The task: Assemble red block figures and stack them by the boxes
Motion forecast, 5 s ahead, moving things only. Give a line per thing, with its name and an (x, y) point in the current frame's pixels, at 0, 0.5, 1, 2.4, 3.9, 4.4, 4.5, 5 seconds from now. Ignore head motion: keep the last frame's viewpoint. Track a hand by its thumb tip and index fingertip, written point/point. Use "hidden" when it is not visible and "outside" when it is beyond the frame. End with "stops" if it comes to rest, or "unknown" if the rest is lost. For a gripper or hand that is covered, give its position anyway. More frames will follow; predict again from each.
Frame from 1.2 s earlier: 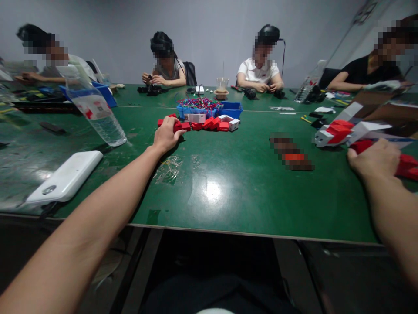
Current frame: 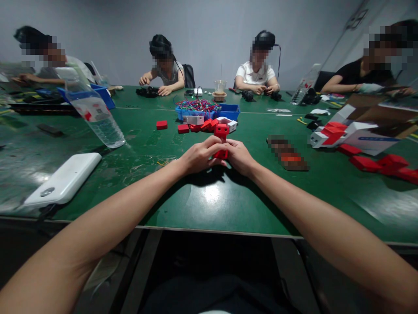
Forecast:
left hand: (225, 159)/(224, 150) (216, 146)/(209, 155) (217, 148)/(211, 154) stops

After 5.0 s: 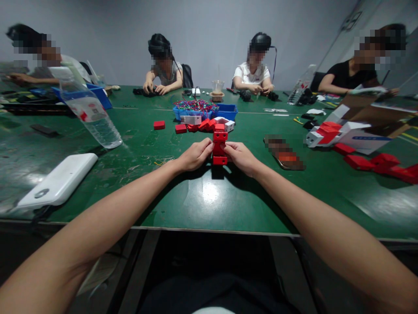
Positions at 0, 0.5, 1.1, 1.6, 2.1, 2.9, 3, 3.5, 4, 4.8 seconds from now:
red block figure: (220, 146) (219, 145) (219, 145) (219, 145) (221, 145) (217, 156) (216, 155) (213, 147) (217, 145) (214, 145)
left hand: (214, 146)/(211, 152) (214, 145)/(209, 152) (214, 145)/(209, 152) (214, 144)/(211, 151) (215, 147)/(212, 153) (216, 151)/(216, 142) (215, 149)/(215, 143) (212, 141)/(206, 138) (219, 152)/(211, 140) (218, 150)/(209, 137)
right hand: (216, 145)/(215, 152) (216, 146)/(213, 152) (215, 146)/(213, 151) (216, 146)/(213, 150) (219, 142)/(218, 153) (216, 149)/(216, 159) (217, 144)/(216, 156) (214, 149)/(217, 143) (220, 140)/(222, 141) (214, 160)/(217, 150)

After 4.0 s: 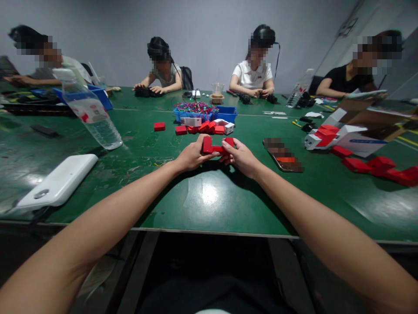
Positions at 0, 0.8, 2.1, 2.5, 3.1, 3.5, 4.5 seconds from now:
left hand: (219, 154)/(211, 142) (219, 152)/(209, 139) (221, 159)/(214, 147) (215, 144)/(209, 138) (216, 152)/(208, 144) (215, 150)/(205, 144) (212, 153)/(208, 144)
right hand: (220, 143)/(223, 143) (214, 162)/(217, 152) (214, 165)/(212, 150) (211, 162)/(214, 144) (224, 138)/(224, 143) (218, 153)/(220, 144) (220, 153)/(220, 141)

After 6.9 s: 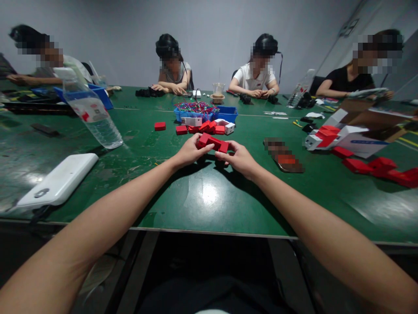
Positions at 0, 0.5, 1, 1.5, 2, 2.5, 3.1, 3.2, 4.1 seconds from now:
red block figure: (213, 143) (215, 146) (218, 155) (218, 149) (214, 149) (216, 147) (223, 151) (224, 151) (220, 148)
left hand: (215, 146)/(209, 142) (213, 154)/(211, 138) (222, 167)/(220, 146) (222, 160)/(215, 145) (219, 145)/(213, 147) (217, 146)/(210, 154) (218, 141)/(211, 152) (217, 140)/(211, 152) (220, 148)/(214, 156)
right hand: (214, 154)/(218, 145) (215, 162)/(220, 147) (216, 164)/(218, 147) (213, 165)/(212, 151) (211, 166)/(210, 155) (215, 151)/(214, 152) (219, 148)/(220, 152) stops

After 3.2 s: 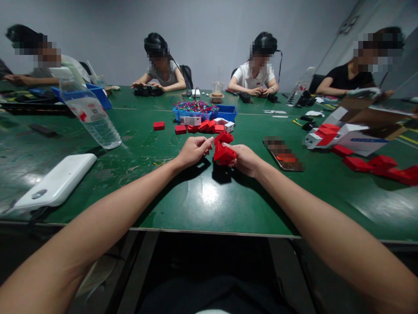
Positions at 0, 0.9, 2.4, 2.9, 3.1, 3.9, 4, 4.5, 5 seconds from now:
red block figure: (223, 150) (219, 147) (219, 146) (220, 147) (220, 147) (214, 151) (212, 148) (214, 142) (214, 144)
left hand: (216, 139)/(210, 151) (219, 147)/(213, 155) (218, 147)/(212, 155) (219, 147)/(212, 155) (220, 149)/(214, 157) (217, 146)/(216, 140) (215, 143)/(213, 133) (214, 149)/(211, 133) (212, 153)/(209, 138)
right hand: (219, 146)/(221, 152) (216, 147)/(218, 151) (215, 147)/(219, 153) (216, 147)/(219, 152) (218, 145)/(220, 151) (217, 146)/(215, 151) (217, 149)/(212, 145) (217, 157)/(217, 141) (224, 156)/(220, 139)

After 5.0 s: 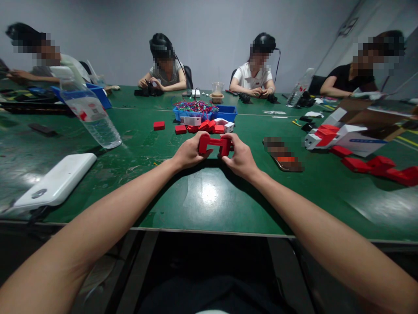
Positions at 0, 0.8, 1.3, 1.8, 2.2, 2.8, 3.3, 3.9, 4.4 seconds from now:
left hand: (212, 153)/(209, 138) (213, 156)/(210, 142) (212, 158)/(211, 143) (216, 160)/(214, 140) (216, 155)/(215, 135) (211, 146)/(208, 137) (214, 143)/(208, 146) (213, 151)/(209, 137) (216, 157)/(214, 144)
right hand: (224, 156)/(220, 139) (223, 154)/(220, 137) (217, 157)/(217, 137) (212, 156)/(214, 139) (219, 154)/(218, 135) (212, 163)/(214, 146) (221, 140)/(223, 142) (219, 152)/(223, 135) (217, 152)/(221, 135)

